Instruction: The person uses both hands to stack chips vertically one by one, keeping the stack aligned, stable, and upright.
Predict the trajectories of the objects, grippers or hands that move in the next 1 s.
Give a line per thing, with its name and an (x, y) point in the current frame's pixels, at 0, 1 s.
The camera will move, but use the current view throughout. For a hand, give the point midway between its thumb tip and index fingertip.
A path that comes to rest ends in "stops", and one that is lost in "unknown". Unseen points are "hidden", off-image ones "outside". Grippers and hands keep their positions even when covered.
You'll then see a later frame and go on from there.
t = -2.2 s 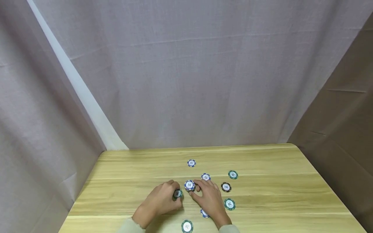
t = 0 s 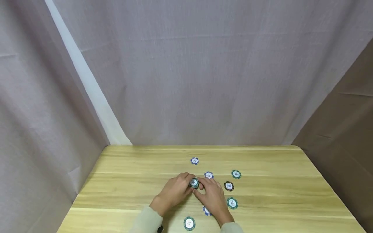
left hand: (200, 182) (194, 201)

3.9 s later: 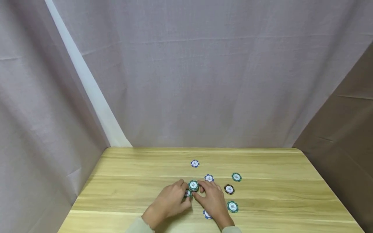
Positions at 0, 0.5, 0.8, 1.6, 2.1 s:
green poker chip: (188, 193) (190, 183) (194, 184) stops
left hand: (194, 193) (196, 184) (198, 185) (201, 184) (196, 183)

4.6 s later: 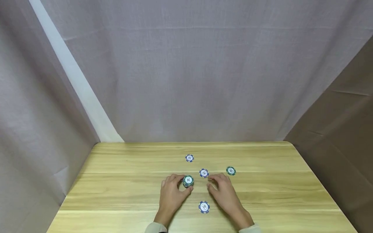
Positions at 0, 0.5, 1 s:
right hand: (214, 180) (229, 181) (229, 181)

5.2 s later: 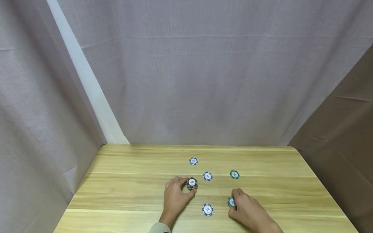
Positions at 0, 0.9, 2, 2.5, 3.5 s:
green poker chip: (233, 203) (216, 192) (197, 182) (193, 181) (192, 182)
right hand: (239, 204) (220, 191) (202, 180) (197, 180) (207, 187)

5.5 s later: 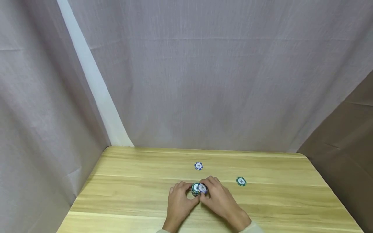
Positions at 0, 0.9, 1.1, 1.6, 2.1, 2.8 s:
right hand: (207, 187) (203, 185) (205, 186) (205, 188) (212, 186) (242, 179)

